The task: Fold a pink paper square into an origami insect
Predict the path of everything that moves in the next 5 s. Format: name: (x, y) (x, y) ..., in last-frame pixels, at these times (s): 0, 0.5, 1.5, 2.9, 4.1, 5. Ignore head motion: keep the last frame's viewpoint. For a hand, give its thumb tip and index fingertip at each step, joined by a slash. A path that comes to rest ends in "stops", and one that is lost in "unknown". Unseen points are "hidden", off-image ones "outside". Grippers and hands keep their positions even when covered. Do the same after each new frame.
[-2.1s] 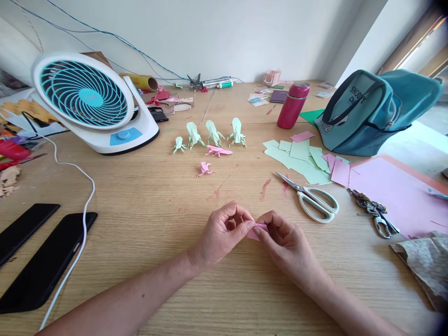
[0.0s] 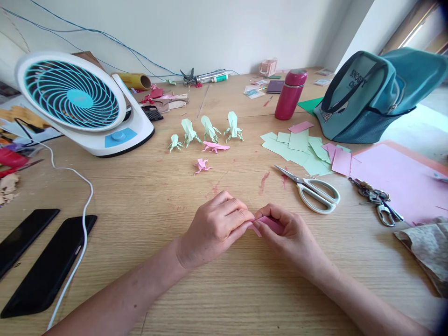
partly folded pink paper: (262, 224) (259, 226) (256, 229) (256, 221) (252, 216) (247, 217)
left hand: (251, 221)/(254, 223) (250, 223)/(248, 226) (240, 225)/(241, 230) (254, 215)/(250, 223) (254, 216)/(253, 221) (253, 219)/(253, 222)

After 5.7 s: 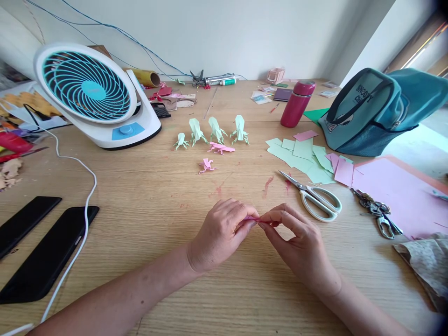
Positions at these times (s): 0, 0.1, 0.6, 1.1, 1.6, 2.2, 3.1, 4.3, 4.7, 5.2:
partly folded pink paper: (256, 220) (258, 220) (260, 222) (249, 222) (255, 220) (255, 228) (259, 224) (262, 226) (268, 231) (263, 225)
left hand: (253, 218)/(258, 222) (254, 219)/(258, 223) (255, 220)/(258, 224) (253, 221)/(260, 214) (264, 213)/(253, 221) (264, 218)/(252, 227) (263, 220)/(260, 223) (263, 226)/(263, 228) (260, 239)/(270, 246) (258, 223)/(263, 221)
right hand: (265, 225)/(260, 225) (264, 224)/(260, 225) (265, 223)/(261, 226) (267, 221)/(265, 220) (254, 227)/(255, 233) (253, 228)/(253, 234) (259, 226)/(261, 237) (267, 226)/(264, 229) (271, 226)/(269, 229) (262, 229)/(264, 235)

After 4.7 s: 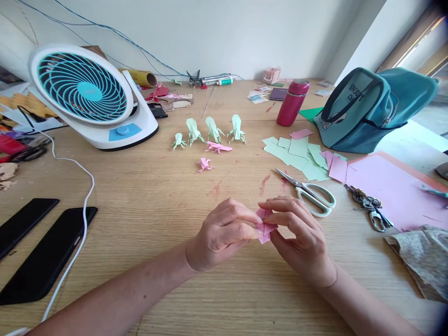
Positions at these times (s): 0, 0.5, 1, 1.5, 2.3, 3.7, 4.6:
partly folded pink paper: (264, 226) (260, 221) (256, 226) (255, 226) (255, 227) (255, 215) (246, 207)
left hand: (257, 234)/(266, 240) (254, 219)/(259, 216) (257, 217)/(258, 221) (252, 219)/(251, 223) (245, 220)/(243, 227) (251, 205)/(243, 211) (255, 211)/(253, 199)
right hand: (267, 222)/(265, 224) (259, 225)/(261, 231) (256, 224)/(258, 234) (254, 225)/(258, 234) (254, 227)/(259, 240) (264, 212)/(251, 220) (255, 220)/(247, 210)

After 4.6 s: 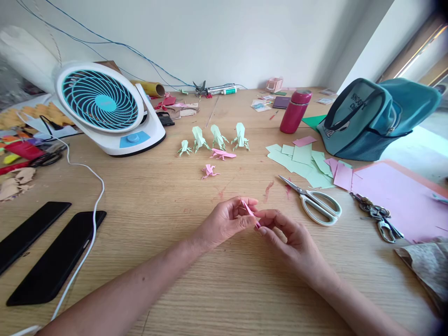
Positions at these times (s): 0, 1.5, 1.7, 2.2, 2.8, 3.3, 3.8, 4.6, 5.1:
partly folded pink paper: (251, 214) (252, 220) (255, 225) (250, 232) (252, 230) (250, 229) (251, 229) (251, 222) (252, 222)
left hand: (260, 218)/(257, 206) (252, 223)/(253, 210) (251, 230)/(258, 223) (250, 230)/(257, 232) (252, 232)/(255, 235) (250, 227)/(257, 224) (247, 231)/(255, 227) (249, 240)/(258, 229) (249, 238)/(259, 225)
right hand: (260, 227)/(251, 217) (266, 231)/(255, 222) (268, 227)/(258, 225) (259, 232)/(253, 236) (261, 224)/(262, 231) (261, 224)/(262, 232) (260, 222)/(259, 214) (260, 221)/(253, 221) (260, 221)/(249, 220)

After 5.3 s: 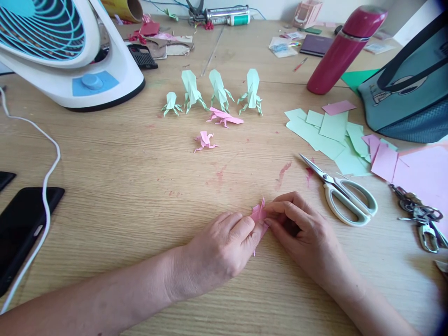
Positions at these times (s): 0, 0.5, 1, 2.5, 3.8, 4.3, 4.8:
left hand: (255, 238)/(266, 223) (253, 242)/(266, 229) (253, 241)/(265, 229) (250, 241)/(266, 223) (245, 242)/(266, 222) (243, 246)/(266, 223) (244, 247)/(267, 222)
right hand: (272, 217)/(261, 216) (272, 219)/(260, 219) (272, 220)/(260, 222) (272, 217)/(259, 217) (280, 222)/(261, 219) (284, 234)/(258, 228) (283, 233)/(256, 220)

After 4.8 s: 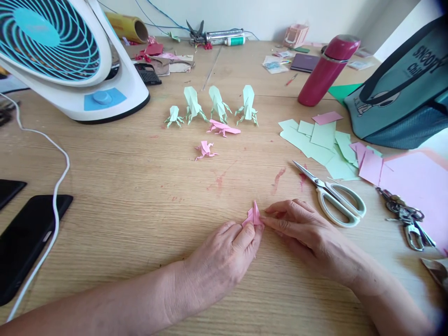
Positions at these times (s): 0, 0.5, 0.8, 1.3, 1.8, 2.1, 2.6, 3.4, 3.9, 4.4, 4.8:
left hand: (243, 248)/(264, 225) (237, 247)/(260, 227) (245, 247)/(265, 226) (244, 243)/(268, 237) (242, 252)/(265, 237) (237, 251)/(265, 236) (250, 267)/(268, 237) (253, 285)/(267, 237) (252, 285)/(265, 237) stops
right hand: (279, 234)/(253, 222) (277, 226)/(250, 212) (273, 222)/(249, 208) (276, 220)/(252, 209) (275, 220)/(254, 208) (275, 223)/(257, 211) (279, 223)/(259, 205) (282, 224)/(254, 214) (279, 224)/(253, 209) (277, 228)/(252, 213) (278, 224)/(252, 207)

